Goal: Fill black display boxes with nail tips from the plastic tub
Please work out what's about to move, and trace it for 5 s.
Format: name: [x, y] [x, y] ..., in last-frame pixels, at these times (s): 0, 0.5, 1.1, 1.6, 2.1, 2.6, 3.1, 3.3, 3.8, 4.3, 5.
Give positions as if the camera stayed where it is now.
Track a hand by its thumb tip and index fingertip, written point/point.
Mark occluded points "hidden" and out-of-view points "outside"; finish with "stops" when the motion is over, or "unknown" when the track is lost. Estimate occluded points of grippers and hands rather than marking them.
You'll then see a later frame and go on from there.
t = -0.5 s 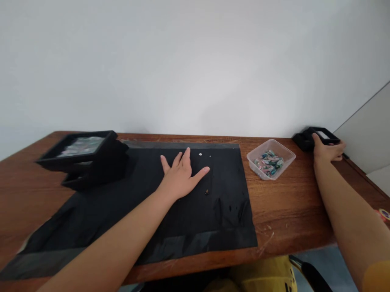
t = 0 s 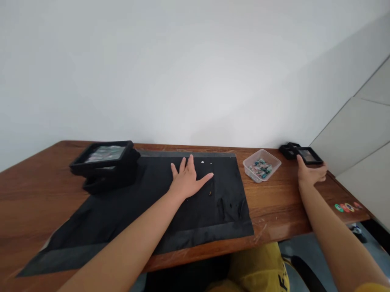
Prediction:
black hinged display box with clear windows: [309, 156] [207, 152] [194, 171] [212, 171] [203, 173] [192, 170] [196, 177] [202, 178] [200, 182] [202, 171] [202, 170]
left hand: [210, 172]/[190, 155] [188, 153]/[198, 151] [188, 161]/[212, 179] [209, 175]/[210, 186] [197, 178]/[213, 175] [190, 195]/[206, 161] [194, 203]/[208, 168] [203, 204]/[211, 171] [201, 207]/[210, 172] [203, 191]/[200, 159] [197, 178]/[188, 169]
right hand: [297, 157]/[322, 161] [203, 169]/[223, 138] [194, 192]/[203, 159] [190, 193]/[210, 149] [193, 189]/[203, 153] [196, 181]/[200, 162] [204, 169]/[210, 170] [205, 172]/[209, 171] [194, 177]/[209, 176] [205, 167]/[220, 167] [216, 160]/[215, 160]

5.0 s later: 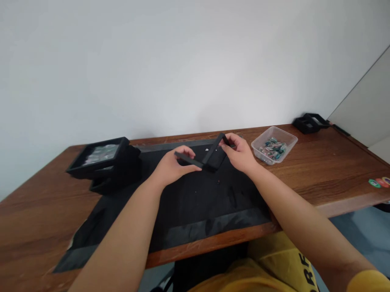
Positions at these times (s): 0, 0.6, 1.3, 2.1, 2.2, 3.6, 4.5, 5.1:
black hinged display box with clear windows: [205, 157] [200, 147] [217, 157] [221, 159] [218, 158] stops
left hand: [203, 166]/[193, 157] [196, 152]/[196, 153] [223, 179]/[223, 167] [229, 183]/[224, 175] [227, 179]/[224, 172] [223, 164]/[223, 157] [222, 165]/[211, 161] [223, 169]/[210, 164]
right hand: [220, 144]/[219, 144] [244, 133]/[235, 125] [257, 157]/[257, 150] [257, 138]/[259, 144] [256, 132]/[256, 140] [216, 164]/[218, 169] [214, 166]/[214, 168] [214, 162]/[220, 169]

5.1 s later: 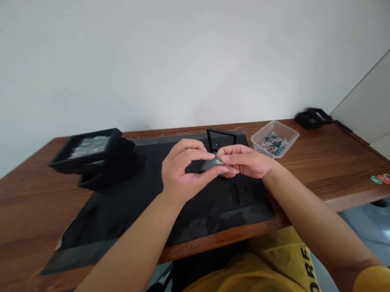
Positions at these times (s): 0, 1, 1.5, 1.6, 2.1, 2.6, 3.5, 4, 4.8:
green nail tip: [217, 161] [203, 145] [197, 147] [197, 147] hidden hidden hidden hidden hidden
left hand: [228, 164]/[213, 159] [205, 146]/[203, 143] [194, 152]/[190, 146] [191, 155]/[185, 149] [200, 147]/[197, 144] [195, 155]/[193, 154] [194, 157]/[192, 158] [196, 158]/[197, 156] [193, 164]/[187, 161]
right hand: [219, 157]/[223, 164] [231, 120]/[234, 136] [250, 113]/[252, 128] [251, 113]/[252, 128] [243, 115]/[247, 131] [238, 116]/[240, 132] [229, 123]/[228, 139] [221, 134]/[232, 150] [232, 114]/[239, 148]

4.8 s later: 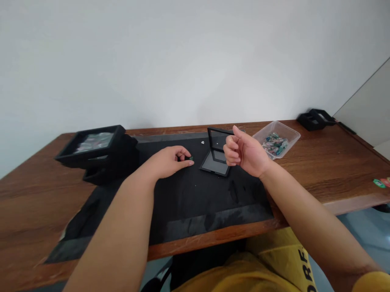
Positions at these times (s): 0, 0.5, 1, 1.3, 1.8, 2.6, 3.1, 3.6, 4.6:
green nail tip: hidden [192, 159] [190, 156] [190, 155] [209, 146] [211, 148] [212, 155] [211, 158] [216, 154]
left hand: [194, 162]/[188, 159] [195, 162]/[190, 158] [195, 159]/[188, 156] [195, 158]/[189, 156] [212, 149]/[207, 144] [215, 150]/[208, 147] [221, 157]/[208, 153] [222, 159]/[213, 156] [219, 155]/[218, 154]
right hand: [232, 113]/[238, 147] [248, 105]/[253, 139] [256, 99]/[256, 136] [250, 101]/[256, 138] [216, 135]/[232, 145] [208, 147]/[217, 154] [207, 147]/[221, 159] [206, 151]/[222, 163] [212, 134]/[222, 152]

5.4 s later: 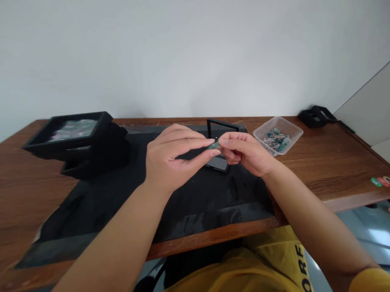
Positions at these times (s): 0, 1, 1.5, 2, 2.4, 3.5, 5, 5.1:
green nail tip: [214, 146] [214, 140] [214, 152] [213, 148] [216, 147] [221, 150] stops
left hand: [219, 146]/[217, 145] [212, 141]/[214, 143] [213, 144]/[222, 148] [206, 140]/[215, 142] [209, 145]/[220, 143] [221, 150]/[226, 151] [229, 157]/[222, 153] [230, 156]/[222, 151]
right hand: [215, 139]/[226, 151] [214, 138]/[228, 148] [217, 148]/[228, 152] [208, 156]/[223, 157] [207, 147]/[221, 157] [219, 155]/[220, 155] [216, 153]/[217, 142] [217, 152]/[221, 141]

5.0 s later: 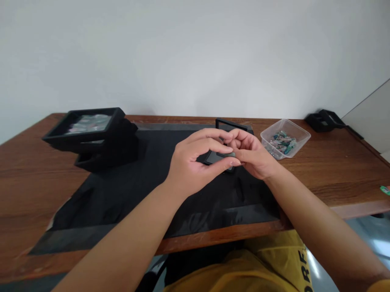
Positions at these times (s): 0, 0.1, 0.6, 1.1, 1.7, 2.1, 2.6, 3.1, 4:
left hand: [238, 158]/[231, 154] [238, 156]/[231, 151] [239, 159]/[228, 164] [240, 160]/[224, 166] [243, 163]/[234, 165] [240, 156]/[238, 159] [235, 154]/[237, 158] [235, 156]/[236, 158] [235, 153]/[235, 151]
right hand: [226, 153]/[226, 142] [227, 152]/[230, 141] [226, 163]/[236, 144] [227, 167]/[238, 148] [225, 156]/[233, 148] [227, 153]/[233, 146] [226, 157]/[231, 154] [225, 164]/[224, 159] [227, 154]/[217, 162]

